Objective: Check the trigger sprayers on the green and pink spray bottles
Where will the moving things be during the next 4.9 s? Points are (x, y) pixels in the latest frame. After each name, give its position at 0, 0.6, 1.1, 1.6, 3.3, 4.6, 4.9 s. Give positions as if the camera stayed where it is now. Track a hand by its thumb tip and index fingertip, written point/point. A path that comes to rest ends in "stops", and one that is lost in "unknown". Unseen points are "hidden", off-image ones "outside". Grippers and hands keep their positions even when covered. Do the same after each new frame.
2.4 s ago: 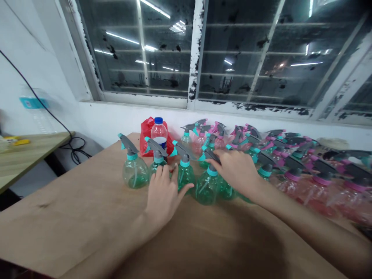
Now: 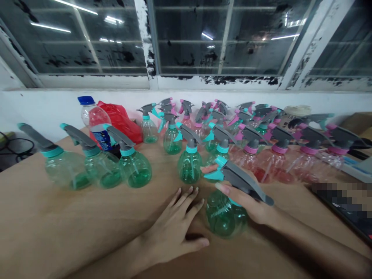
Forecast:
right hand: (218, 187)/(207, 173) (218, 186)/(210, 179) (219, 186)/(212, 174) (218, 185)/(212, 173) (221, 186)/(215, 176) (219, 187)/(214, 172) (221, 185)/(217, 179)

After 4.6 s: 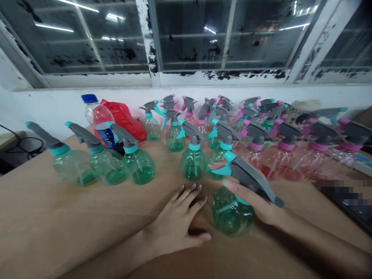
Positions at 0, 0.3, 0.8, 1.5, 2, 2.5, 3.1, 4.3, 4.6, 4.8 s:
green spray bottle with teal trigger: (234, 202) (234, 202) (234, 203) (193, 209) (164, 187) (166, 166) (165, 160) stops
green spray bottle with teal trigger: (194, 157) (194, 157) (194, 157) (194, 157) (194, 157) (188, 159) (201, 177) (230, 221) (228, 217) (230, 209)
left hand: (210, 241)/(207, 199) (210, 241)/(207, 200) (210, 239)/(208, 199) (204, 227)/(193, 188) (163, 196)/(155, 182) (165, 168)/(159, 160) (162, 168)/(156, 153) (179, 181)/(176, 162) (182, 186)/(181, 167) (192, 199)/(196, 184)
right hand: (223, 184)/(217, 169) (225, 182)/(221, 176) (225, 186)/(219, 172) (181, 186)/(181, 186) (171, 162)/(178, 146) (185, 136)/(198, 136) (201, 152)/(208, 150) (215, 215)/(206, 172) (215, 204)/(205, 174) (221, 196)/(208, 171)

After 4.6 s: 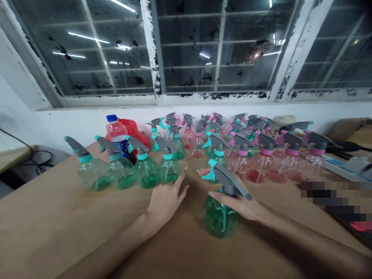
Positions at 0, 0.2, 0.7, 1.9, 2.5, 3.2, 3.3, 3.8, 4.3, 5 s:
green spray bottle with teal trigger: (221, 206) (223, 201) (222, 196) (222, 192) stops
left hand: (185, 187)/(183, 172) (193, 199)/(196, 186) (198, 206)/(202, 192) stops
right hand: (211, 193)/(202, 172) (215, 189)/(205, 170) (211, 180)/(207, 179) (212, 180)/(209, 179) (212, 182)/(205, 166) (213, 182)/(207, 170) (214, 180)/(211, 177) (214, 182)/(206, 166) stops

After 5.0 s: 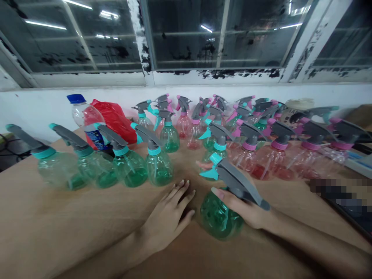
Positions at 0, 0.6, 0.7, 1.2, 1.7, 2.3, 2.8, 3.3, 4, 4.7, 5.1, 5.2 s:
green spray bottle with teal trigger: (223, 205) (224, 205) (223, 206) (227, 209) (226, 208) (197, 178) (186, 160) stops
green spray bottle with teal trigger: (217, 153) (217, 153) (217, 153) (217, 153) (217, 153) (217, 153) (217, 153) (217, 153) (224, 173) (261, 227) (265, 233) (263, 226)
left hand: (192, 210)/(196, 192) (192, 211)/(196, 193) (192, 211)/(196, 193) (192, 211)/(196, 192) (192, 211)/(194, 193) (187, 220)/(188, 220) (192, 222)/(192, 209) (191, 219)/(193, 204) (201, 221)/(200, 192) (259, 267)/(245, 205) (238, 267)/(231, 202) (224, 256)/(222, 201)
right hand: (214, 190)/(203, 172) (215, 191)/(202, 171) (215, 191)/(202, 170) (218, 193)/(207, 184) (216, 205)/(221, 183) (192, 179)/(199, 168) (179, 158)/(187, 147) (226, 148)/(229, 141) (231, 147)/(235, 149) (274, 226)/(263, 184) (255, 205)/(245, 192) (257, 202)/(267, 221)

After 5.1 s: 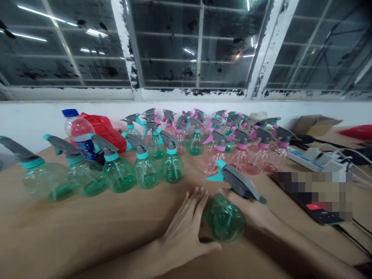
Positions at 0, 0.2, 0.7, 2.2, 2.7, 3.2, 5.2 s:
green spray bottle with teal trigger: (227, 208) (227, 205) (221, 198) (210, 183) stops
left hand: (216, 249)/(208, 194) (205, 242)/(202, 195) (195, 228)/(195, 196) stops
right hand: (219, 188)/(213, 181) (222, 187)/(229, 199) (216, 182)/(220, 193) (205, 171)/(207, 174) (205, 172)/(206, 177) (206, 170)/(206, 172) (205, 171)/(207, 176)

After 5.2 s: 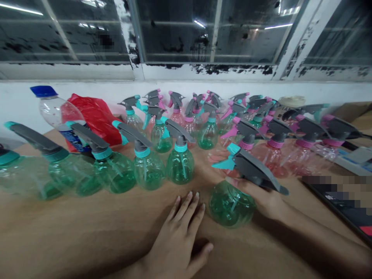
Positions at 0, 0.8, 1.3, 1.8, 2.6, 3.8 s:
green spray bottle with teal trigger: (234, 195) (234, 195) (236, 197) (213, 166) (208, 155) (208, 155)
pink spray bottle with pink trigger: (245, 146) (245, 146) (245, 146) (245, 146) (245, 146) (321, 256)
left hand: (208, 245)/(207, 207) (210, 244)/(206, 208) (211, 244)/(205, 208) (211, 244)/(203, 208) (206, 240)/(205, 207) (259, 251)/(245, 195)
right hand: (227, 179)/(229, 185) (224, 180)/(226, 165) (238, 205)/(241, 176) (213, 164)/(223, 154) (239, 159)/(237, 154) (274, 244)/(276, 207)

